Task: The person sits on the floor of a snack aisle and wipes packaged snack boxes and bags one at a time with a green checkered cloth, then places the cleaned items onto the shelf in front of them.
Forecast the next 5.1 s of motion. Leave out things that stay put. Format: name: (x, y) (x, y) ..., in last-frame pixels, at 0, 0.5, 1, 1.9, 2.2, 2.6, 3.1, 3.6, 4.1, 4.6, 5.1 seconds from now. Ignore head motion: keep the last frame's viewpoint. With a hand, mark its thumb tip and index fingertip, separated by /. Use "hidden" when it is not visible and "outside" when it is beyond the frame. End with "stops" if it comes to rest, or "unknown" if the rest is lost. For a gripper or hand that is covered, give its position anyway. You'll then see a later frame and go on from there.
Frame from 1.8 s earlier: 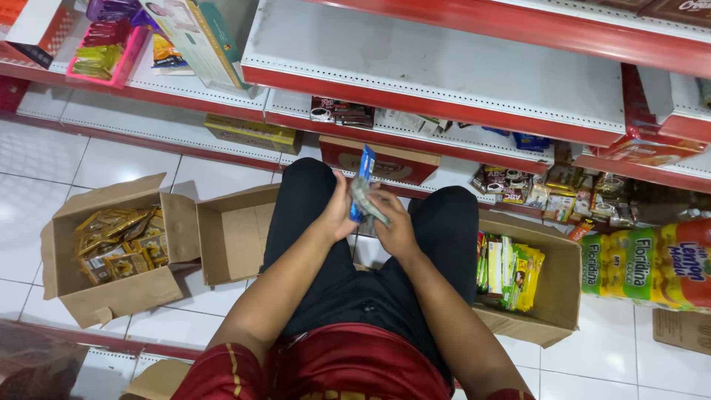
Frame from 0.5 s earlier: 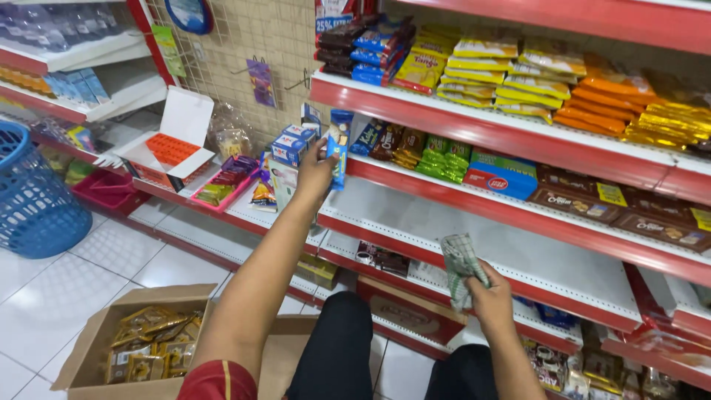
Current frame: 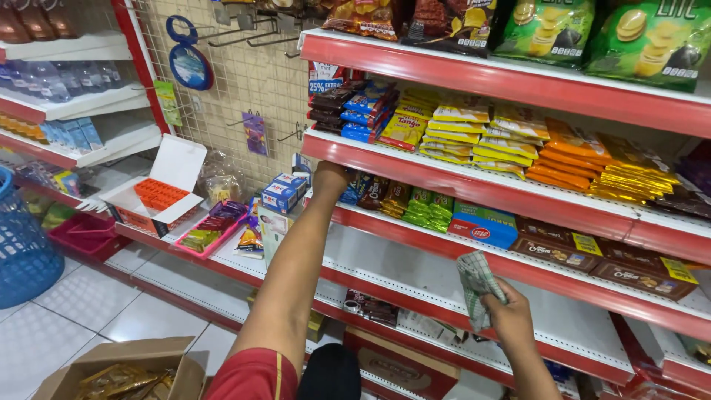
green checkered cloth: (478, 284) (474, 294) (474, 299) (462, 380) outside outside outside outside outside outside outside
blue wafer packet: (354, 187) (354, 188) (355, 189) (368, 182) stops
left hand: (361, 175)/(344, 165) (362, 180)/(349, 175) (359, 173)/(346, 169) (464, 377)/(454, 371) outside outside outside outside outside outside outside
right hand: (485, 297)/(482, 277) (480, 307)/(475, 287) (482, 311)/(478, 292) (460, 393)/(466, 375) outside outside outside outside outside outside outside

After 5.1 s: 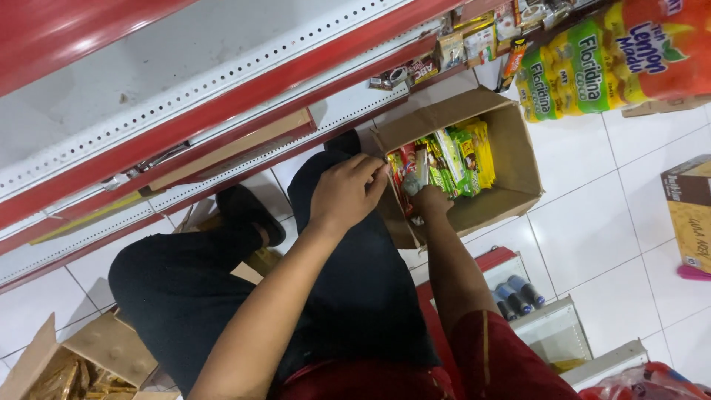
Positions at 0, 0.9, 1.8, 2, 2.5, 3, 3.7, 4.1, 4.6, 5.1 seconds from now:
green checkered cloth: (412, 183) (268, 291) (228, 277) (236, 326) (234, 230) (225, 320) (209, 352) (263, 253) (271, 228) (267, 237)
brown Cream wafer packet: (422, 169) (224, 253) (240, 280) (211, 278) (232, 274) (203, 262) (70, 293) outside outside outside
left hand: (388, 169)/(383, 168) (214, 247)/(221, 218) (205, 269)/(239, 229) (186, 273)/(199, 232) (207, 255)/(239, 234) (156, 267)/(193, 225) (157, 297)/(111, 259) outside outside outside
right hand: (405, 197)/(428, 192) (258, 315)/(253, 291) (264, 282)/(223, 277) (276, 317)/(237, 327) (264, 242)/(232, 216) (264, 327)/(229, 326) (251, 336)/(174, 327) (287, 250)/(248, 237) (290, 224)/(261, 209) (288, 235)/(257, 218)

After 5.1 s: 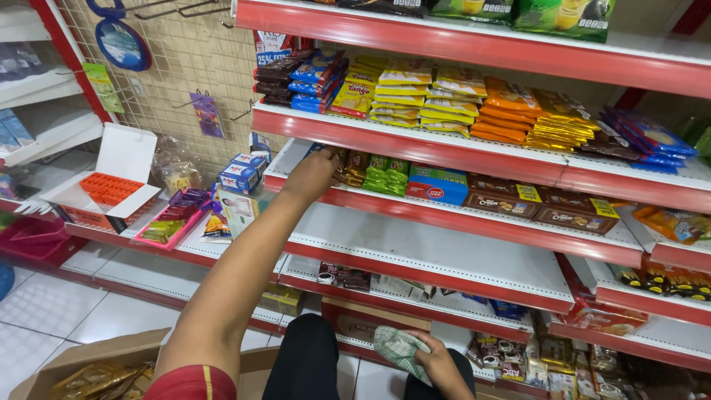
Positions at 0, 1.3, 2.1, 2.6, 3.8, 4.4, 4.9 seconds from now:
green checkered cloth: (400, 350) (401, 351) (404, 263) (395, 267) outside outside outside
left hand: (336, 185)/(337, 168) (336, 190)/(334, 162) (342, 174)/(335, 154) (338, 195)/(337, 155) outside outside outside
right hand: (415, 356)/(402, 336) (416, 357)/(403, 336) (420, 273)/(410, 252) (410, 275)/(400, 256) outside outside outside

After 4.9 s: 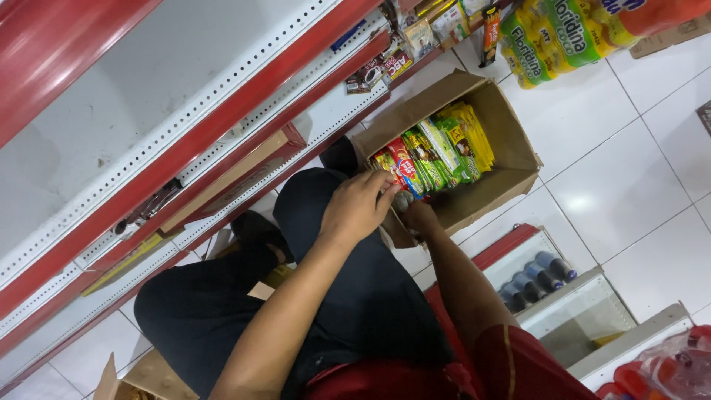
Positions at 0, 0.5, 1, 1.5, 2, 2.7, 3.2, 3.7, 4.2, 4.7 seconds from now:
green checkered cloth: (400, 202) (398, 197) (402, 191) (406, 185) (410, 179) (318, 264) (237, 291) (238, 394) (202, 305) (208, 375)
red and yellow snack packet: hidden hidden hidden hidden hidden (308, 233) (251, 341) (195, 319) (240, 334) (208, 305)
left hand: (395, 188)/(390, 182) (396, 185)/(393, 179) (396, 184)/(390, 181) (390, 186)/(386, 183) (387, 192)/(380, 181) (283, 223)/(328, 206) (262, 362)/(232, 287) (174, 332)/(184, 285) (185, 320)/(229, 294) (144, 330)/(191, 266)
right hand: (402, 214)/(409, 210) (392, 199)/(397, 190) (393, 190)/(400, 192) (396, 192)/(404, 194) (407, 192)/(415, 192) (314, 293)/(309, 260) (265, 300)/(231, 288) (275, 383)/outside (239, 314)/(197, 297) (257, 383)/(207, 377)

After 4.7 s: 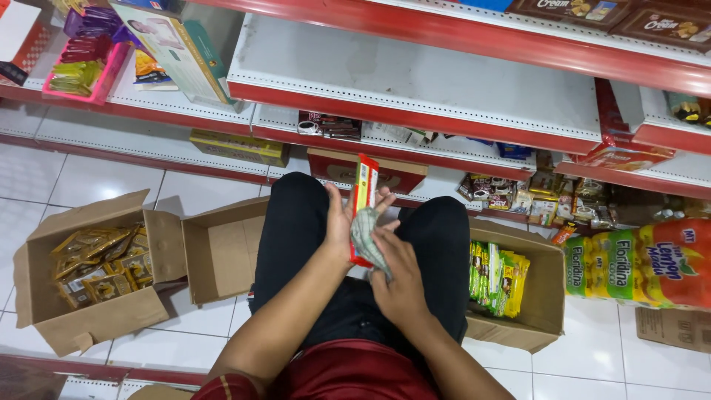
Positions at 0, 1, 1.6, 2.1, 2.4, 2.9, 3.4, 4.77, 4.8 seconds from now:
green checkered cloth: (368, 237) (488, 240) (494, 233) (493, 231) (490, 231) (491, 229) (490, 230) (503, 280) (498, 282)
red and yellow snack packet: (363, 208) (561, 196) (599, 128) (609, 121) (625, 125) (627, 125) (626, 126) hidden hidden
left hand: (324, 186)/(374, 179) (494, 251)/(492, 226) (477, 241)/(487, 225) (475, 239)/(483, 222) (474, 237)/(480, 221) (473, 236)/(480, 220) (474, 236)/(480, 221) (495, 247)/(496, 236) (493, 246)/(492, 236)
right hand: (383, 269)/(376, 234) (514, 249)/(509, 201) (559, 154)/(589, 145) (539, 136)/(572, 129) (552, 129)/(584, 125) (556, 130)/(587, 128) (557, 130)/(586, 128) (487, 280)/(495, 271) (488, 283)/(495, 273)

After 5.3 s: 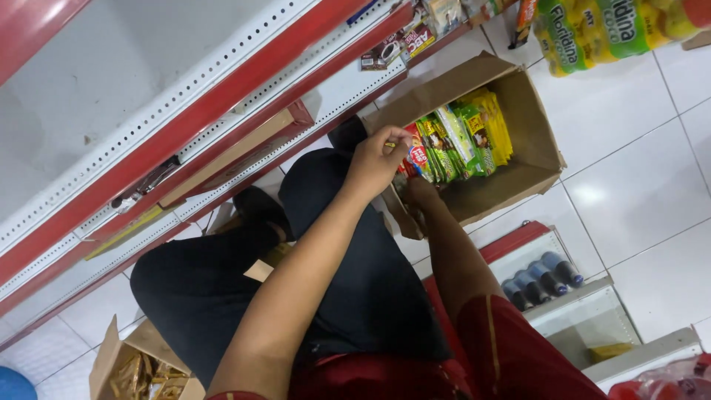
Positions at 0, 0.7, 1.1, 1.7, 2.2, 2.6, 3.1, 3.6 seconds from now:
green checkered cloth: (423, 172) (400, 176) (414, 206) (299, 300) (222, 268) (256, 360) (187, 299) (270, 386)
red and yellow snack packet: hidden hidden (388, 166) (213, 283) (255, 307) (210, 285) (271, 298) (186, 286)
left hand: (409, 142)/(407, 138) (396, 137)/(396, 133) (400, 161)/(369, 131) (220, 302)/(207, 242) (263, 330)/(237, 255) (188, 294)/(190, 251) (222, 270)/(264, 254) (126, 284)/(169, 251)
right hand: (407, 194)/(410, 191) (406, 195)/(414, 193) (409, 231)/(406, 211) (298, 316)/(286, 270) (254, 280)/(218, 265) (284, 353)/(243, 352) (237, 305)/(181, 307) (299, 359)/(253, 386)

